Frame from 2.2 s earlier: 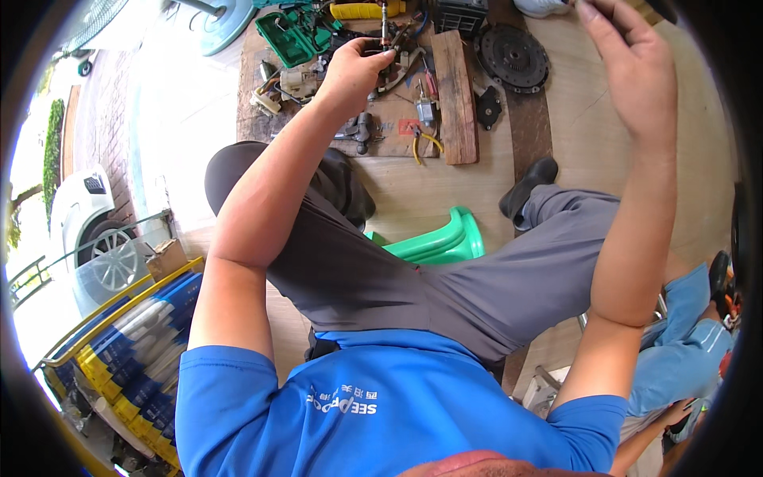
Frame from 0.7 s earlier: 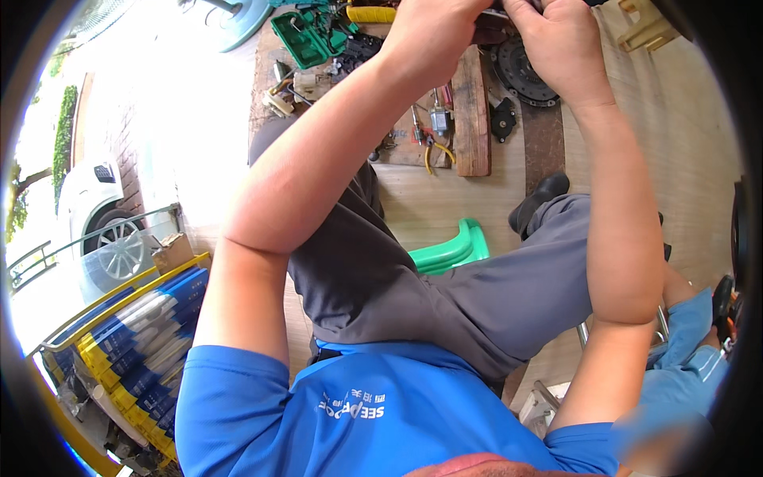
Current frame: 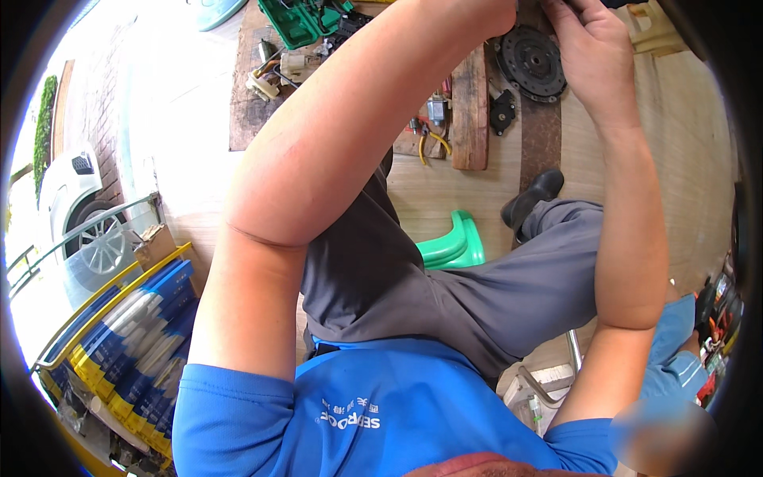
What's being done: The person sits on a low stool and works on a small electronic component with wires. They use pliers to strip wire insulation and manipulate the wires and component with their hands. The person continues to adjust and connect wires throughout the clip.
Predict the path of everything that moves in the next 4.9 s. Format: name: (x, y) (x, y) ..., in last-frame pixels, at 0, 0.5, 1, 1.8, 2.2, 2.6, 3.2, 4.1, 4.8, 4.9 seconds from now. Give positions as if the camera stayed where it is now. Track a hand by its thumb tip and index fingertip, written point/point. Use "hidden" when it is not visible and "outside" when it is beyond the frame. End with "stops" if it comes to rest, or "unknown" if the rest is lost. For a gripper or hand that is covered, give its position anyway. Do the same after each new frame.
left hand: outside outside outside (582, 20)/(571, 37) (542, 20)/(531, 24) outside outside (535, 42)/(529, 44) outside outside
right hand: outside (550, 2)/outside (555, 12)/(541, 7) (555, 35)/(553, 33) (562, 19)/(560, 22) (549, 11)/(535, 9) (510, 11)/(485, 0) (543, 26)/(543, 31) (494, 17)/(473, 8) (496, 15)/(474, 6)

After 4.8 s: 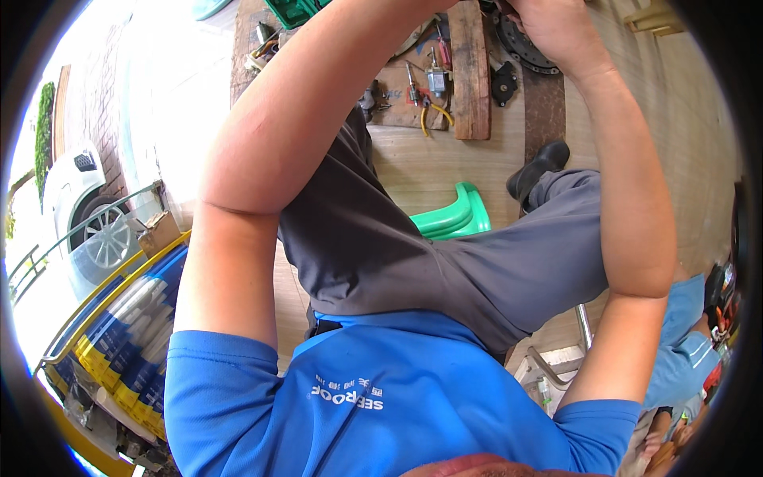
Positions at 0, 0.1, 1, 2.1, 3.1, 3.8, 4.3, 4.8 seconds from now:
left hand: outside outside outside outside outside outside outside outside/(544, 5)
right hand: outside outside outside outside outside outside (524, 5)/outside outside

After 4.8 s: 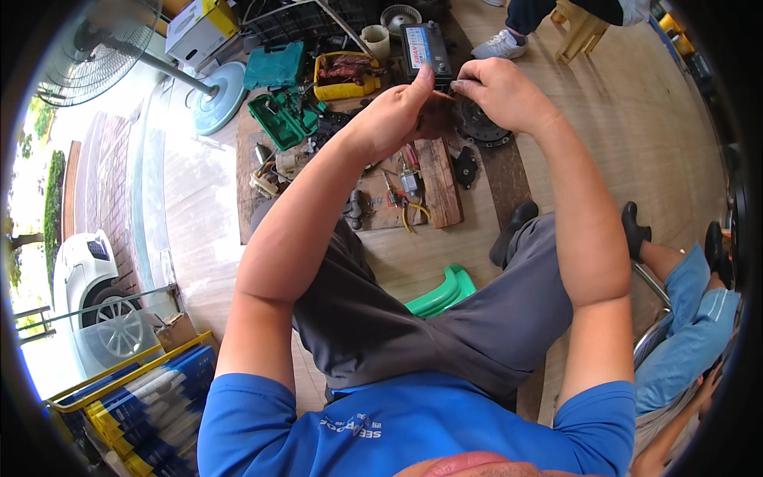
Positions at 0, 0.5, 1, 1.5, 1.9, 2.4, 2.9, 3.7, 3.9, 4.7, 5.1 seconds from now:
thin copper wire coil: (440, 95) (412, 63) (408, 64) (435, 89) (401, 63) (418, 84) (427, 76) (401, 72) (428, 102) (399, 64) (393, 61)
left hand: (420, 60)/(458, 100) (338, 40)/(415, 35) (336, 34)/(418, 36) (408, 64)/(453, 94) (350, 39)/(405, 38) (368, 41)/(429, 68) (405, 59)/(440, 82) (324, 36)/(412, 50) (367, 46)/(448, 92) (343, 39)/(410, 41) (323, 41)/(397, 36)
right hand: (457, 83)/(463, 84) (426, 85)/(418, 89) (430, 100)/(427, 103) (454, 81)/(457, 81) (422, 97)/(414, 97) (435, 102)/(434, 97) (445, 81)/(445, 82) (421, 103)/(418, 100) (439, 100)/(443, 98) (422, 100)/(414, 96) (418, 104)/(414, 100)

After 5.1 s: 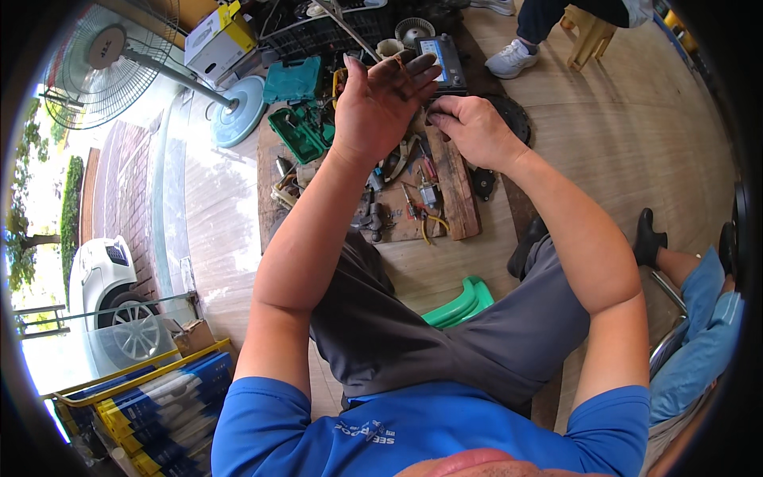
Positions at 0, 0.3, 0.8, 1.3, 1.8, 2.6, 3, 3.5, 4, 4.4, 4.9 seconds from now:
thin copper wire coil: (408, 76) (424, 93) (450, 110) (418, 91) (438, 100) (422, 90) (408, 92) (431, 117) (441, 131) (438, 119) (442, 103)
left hand: (340, 58)/(411, 52) (350, 56)/(436, 71) (432, 90)/(456, 116) (382, 64)/(423, 62) (425, 84)/(450, 80) (405, 74)/(422, 67) (373, 62)/(395, 60) (420, 95)/(437, 106) (439, 134)/(440, 140) (438, 124)/(438, 128) (435, 102)/(443, 105)
right hand: (433, 118)/(429, 115) (441, 123)/(437, 118) (456, 102)/(460, 100) (430, 112)/(421, 116) (444, 119)/(437, 119) (434, 99)/(432, 89) (420, 109)/(414, 103) (448, 120)/(446, 120) (459, 110)/(459, 112) stops

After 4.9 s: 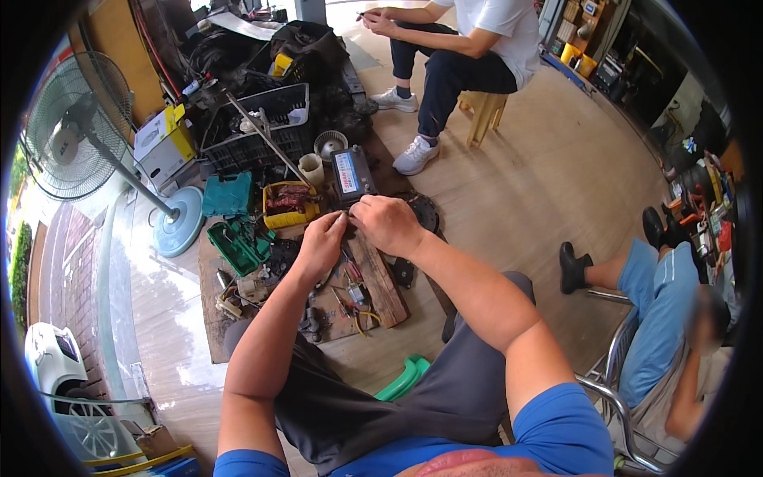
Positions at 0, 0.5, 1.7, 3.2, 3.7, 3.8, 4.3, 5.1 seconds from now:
thin copper wire coil: (348, 215) (323, 210) (357, 226) (354, 210) (354, 200) (352, 200) (354, 204) (352, 209)
left hand: (343, 215)/(350, 215) (295, 190)/(310, 185) (354, 233)/(358, 230) (351, 221)/(352, 211) (346, 223)/(347, 203) (347, 225)/(345, 206) (349, 220)/(343, 216) (351, 225)/(347, 221)
right hand: (358, 216)/(360, 216) (333, 223)/(332, 216) (358, 218)/(358, 212) (364, 206)/(364, 205) (362, 186)/(362, 194) (359, 187)/(360, 194) (362, 187)/(364, 191) (363, 193)/(364, 197)

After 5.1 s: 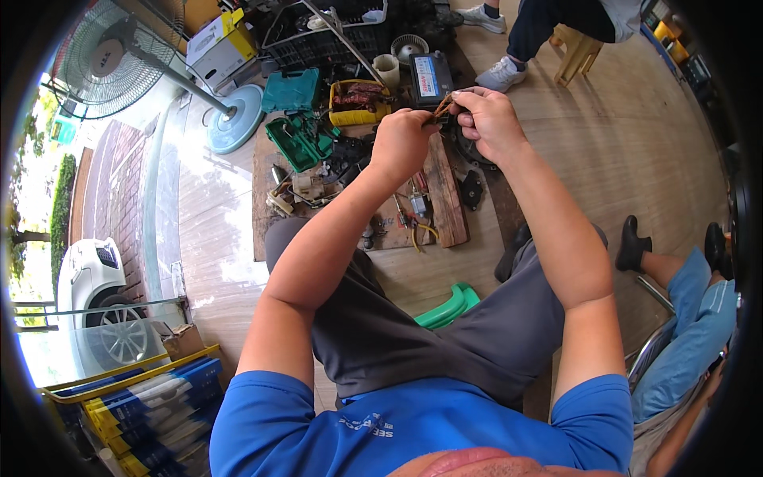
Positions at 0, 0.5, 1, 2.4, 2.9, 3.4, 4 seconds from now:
thin copper wire coil: (440, 109) (441, 113) (442, 118) (445, 122) (445, 122) (438, 117) (431, 167)
left hand: (436, 127)/(431, 122) (436, 140)/(434, 136) (434, 139)/(431, 133) (443, 146)/(440, 132) (439, 138)/(435, 139) (429, 132)/(424, 137) (419, 177)/(413, 184)
right hand: (455, 93)/(456, 97) (456, 93)/(452, 93) (448, 105)/(449, 109) (447, 101)/(449, 110) (451, 103)/(453, 115) (457, 112)/(448, 93) (458, 160)/(456, 160)

